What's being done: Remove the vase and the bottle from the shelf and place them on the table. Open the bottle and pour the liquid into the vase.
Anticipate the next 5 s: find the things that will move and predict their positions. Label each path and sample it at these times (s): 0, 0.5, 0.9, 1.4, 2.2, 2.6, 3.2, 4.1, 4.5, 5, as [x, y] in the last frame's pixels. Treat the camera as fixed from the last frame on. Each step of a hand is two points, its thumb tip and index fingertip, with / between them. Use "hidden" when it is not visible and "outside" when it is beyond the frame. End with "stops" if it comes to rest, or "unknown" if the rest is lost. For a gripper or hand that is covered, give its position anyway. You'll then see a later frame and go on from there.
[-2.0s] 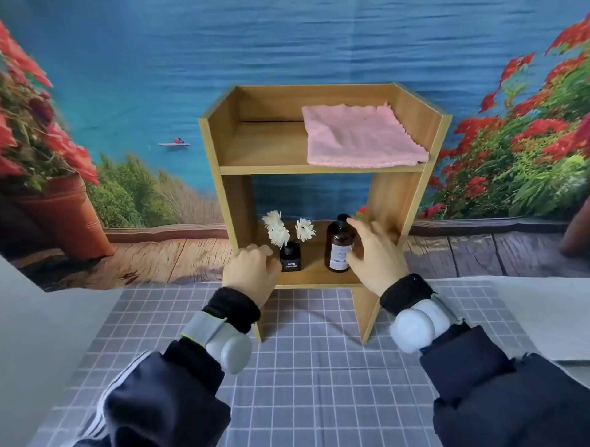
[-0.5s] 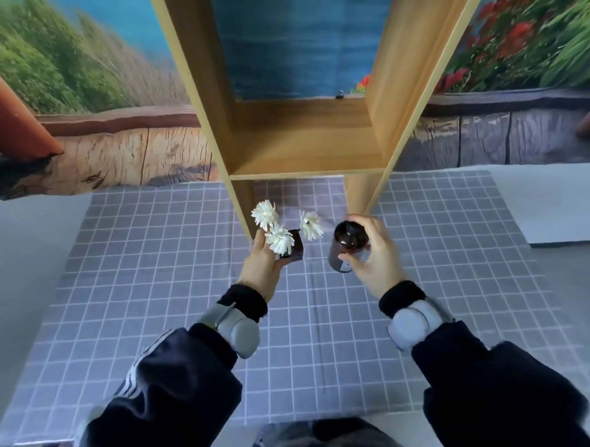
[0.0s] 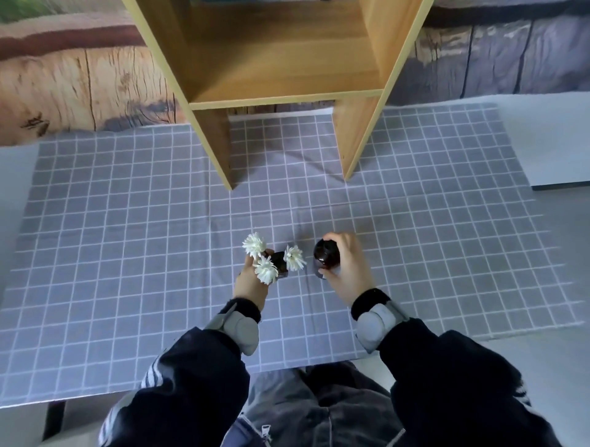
amber bottle with white label: [325, 256] [331, 261] [334, 263] [351, 264] [354, 264] [355, 263] [358, 263] [358, 262] [359, 265] [355, 261]
black bottle cap: [322, 251] [338, 256] [347, 256] [375, 263] [383, 262] [384, 259] [381, 260] [386, 258] [391, 261] [398, 268]
white flower on black stem: [294, 258] [290, 273] stops
white flower on black stem: [265, 270] [262, 286] stops
left hand: [267, 276]/[267, 254] [264, 281]/[250, 261] [297, 310]/[301, 298] [344, 280]/[335, 251] [349, 279]/[342, 252] [350, 278]/[342, 252] [350, 280]/[344, 252] [350, 278]/[343, 251] [349, 279]/[343, 252] [341, 281]/[334, 256]
right hand: [323, 272]/[323, 240] [326, 268]/[333, 244] [340, 263]/[347, 255] [369, 266]/[373, 264] [377, 268]/[376, 257] [379, 264]/[375, 254] [382, 255]/[379, 254] [374, 257]/[378, 251] [379, 259]/[380, 256] [388, 272]/[389, 267]

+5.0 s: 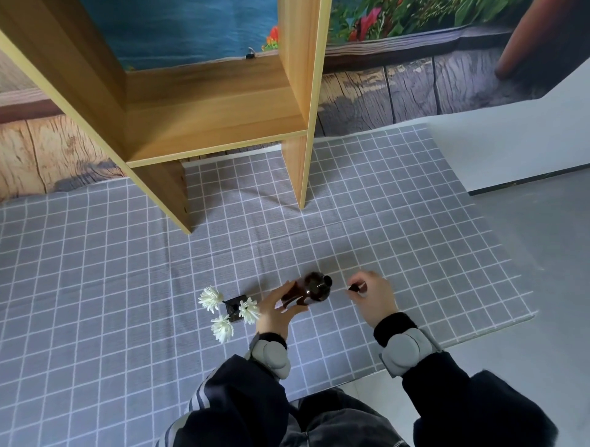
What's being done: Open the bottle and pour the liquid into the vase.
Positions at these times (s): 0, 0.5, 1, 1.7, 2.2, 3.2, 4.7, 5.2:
amber bottle with white label: [310, 288] [290, 293] [294, 288] stops
black bottle cap: [355, 288] [334, 300] stops
white flower on black stem: [249, 310] [249, 310] [249, 310] [254, 300] [229, 235] [238, 241] stops
white flower on black stem: [210, 299] [210, 299] [210, 299] [210, 299] [210, 299] [215, 247] stops
white flower on black stem: [222, 328] [222, 328] [222, 328] [222, 328] [222, 328] [222, 328] [219, 236] [262, 236]
left hand: [304, 309]/[295, 285] [291, 312]/[284, 290] [284, 309]/[283, 284] [215, 348]/[223, 325] [220, 348]/[228, 326] [212, 353]/[219, 326] [218, 353]/[225, 321] [217, 353]/[226, 319]
right hand: [347, 293]/[347, 288] [333, 307]/[333, 304] [333, 320]/[329, 316] [243, 308]/[244, 303] [222, 254]/[231, 256] [225, 272]/[226, 271] [228, 266]/[231, 265] [255, 265]/[261, 266]

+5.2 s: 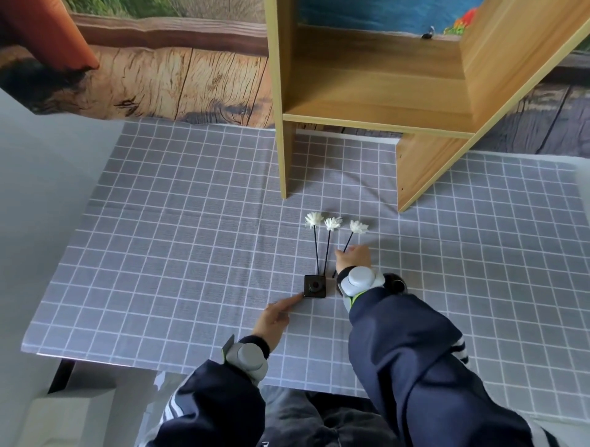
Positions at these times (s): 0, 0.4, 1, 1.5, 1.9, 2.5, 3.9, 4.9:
small dark square glass vase: [315, 286] [315, 286] [315, 289] [315, 297] [317, 299] [315, 304] stops
small black ring cap: [316, 286] [320, 281] [325, 289] [328, 295] [330, 296] [329, 303] [329, 302] [343, 312]
left hand: [280, 319]/[300, 292] [280, 318]/[298, 293] [310, 310]/[305, 281] [314, 309]/[309, 289] [316, 314]/[310, 295] [309, 320]/[309, 300] [310, 319]/[309, 300] [304, 320]/[302, 299]
right hand: [339, 252]/[344, 254] [314, 282]/[316, 280] [330, 289]/[330, 285] [332, 299]/[331, 293] [336, 301]/[333, 295] [329, 297]/[332, 300] [325, 302]/[328, 294] [342, 303]/[335, 297]

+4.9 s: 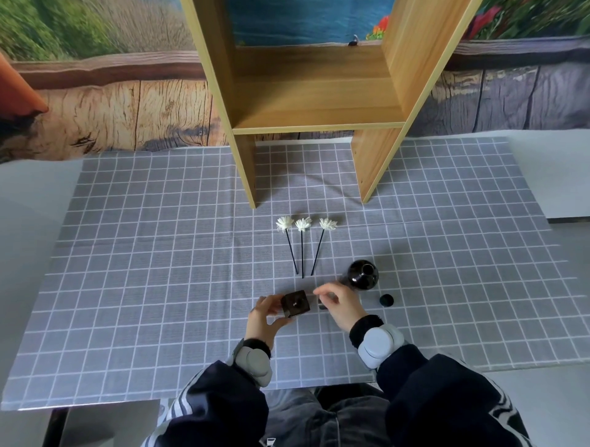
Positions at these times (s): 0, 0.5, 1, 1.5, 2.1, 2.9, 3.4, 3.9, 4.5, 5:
small dark square glass vase: [294, 304] [291, 305] [296, 295] [306, 271] [323, 230] [333, 242] [332, 247] [337, 252] [341, 253] [341, 256]
amber bottle with white label: [361, 276] [361, 276] [361, 276] [362, 276] [381, 224] [386, 233] [386, 237] [391, 238] [396, 238] [396, 241]
small black ring cap: [322, 303] [326, 310] [330, 315] stops
left hand: [290, 320]/[285, 300] [290, 321]/[285, 294] [297, 308]/[295, 286] [306, 284]/[302, 259] [323, 244]/[320, 214] [333, 257]/[330, 221] [332, 264]/[330, 227] [337, 267]/[337, 227] [341, 269]/[340, 228] [342, 273]/[338, 232]
right hand: [322, 297]/[315, 293] [329, 313]/[325, 292] [354, 316]/[362, 305] [347, 292]/[362, 266] [366, 247]/[377, 211] [383, 255]/[375, 209] [384, 258]/[374, 212] [393, 259]/[375, 213] [400, 258]/[377, 212] [402, 262]/[377, 213]

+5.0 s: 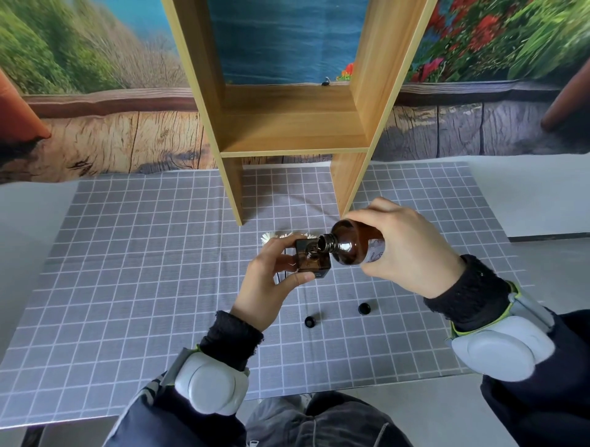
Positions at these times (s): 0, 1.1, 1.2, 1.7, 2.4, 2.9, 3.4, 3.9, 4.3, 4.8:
amber bottle with white label: [355, 241] [355, 243] [354, 242] [353, 242] [349, 241] [348, 242] [346, 242] [344, 242] stops
left hand: [313, 272]/[309, 236] [314, 274]/[311, 238] [313, 274]/[310, 238] [311, 274]/[307, 239] [308, 273]/[305, 236] [307, 274]/[304, 239] [306, 274]/[302, 239] [303, 274]/[298, 239] stops
right hand: [362, 261]/[341, 220] [365, 260]/[343, 224] [365, 260]/[344, 224] [364, 257]/[340, 224] [360, 256]/[337, 224] [359, 255]/[336, 224] [359, 255]/[335, 224] [358, 255]/[332, 224] stops

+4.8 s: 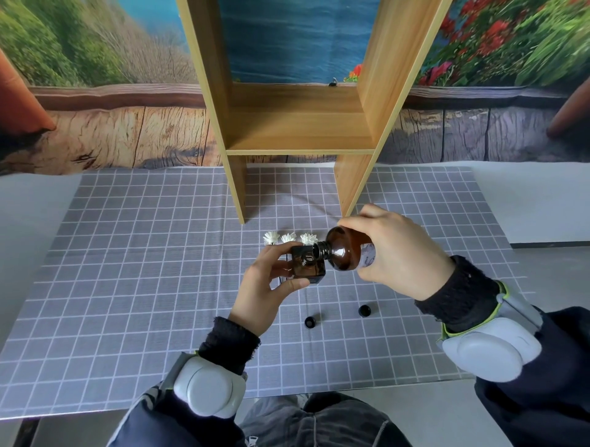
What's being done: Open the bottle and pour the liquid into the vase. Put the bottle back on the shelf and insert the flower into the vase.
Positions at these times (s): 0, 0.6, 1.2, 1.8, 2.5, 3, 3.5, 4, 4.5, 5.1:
small dark square glass vase: [307, 264] [295, 279] [283, 306] stops
amber bottle with white label: [348, 248] [343, 268] [330, 294] [329, 294] [329, 294] [335, 294] [345, 293] [351, 296] stops
black bottle cap: [364, 311] [364, 311] [360, 312] [358, 313] [340, 284] [350, 284] [372, 285] [382, 292] [382, 295] [381, 297]
left hand: [307, 278]/[305, 243] [294, 293]/[291, 264] [282, 319]/[280, 296] [283, 325]/[286, 303] [291, 315]/[283, 281] [321, 319]/[316, 283] [343, 308]/[344, 279] [350, 312]/[351, 283] [358, 310]/[353, 283] [357, 311]/[351, 283]
right hand: [360, 262]/[336, 230] [337, 290]/[340, 259] [321, 308]/[331, 285] [360, 317]/[352, 314] [337, 290]/[335, 282] [352, 288]/[344, 276] [370, 291]/[363, 279] [380, 300]/[372, 287] [384, 285]/[390, 306] [379, 291]/[383, 295]

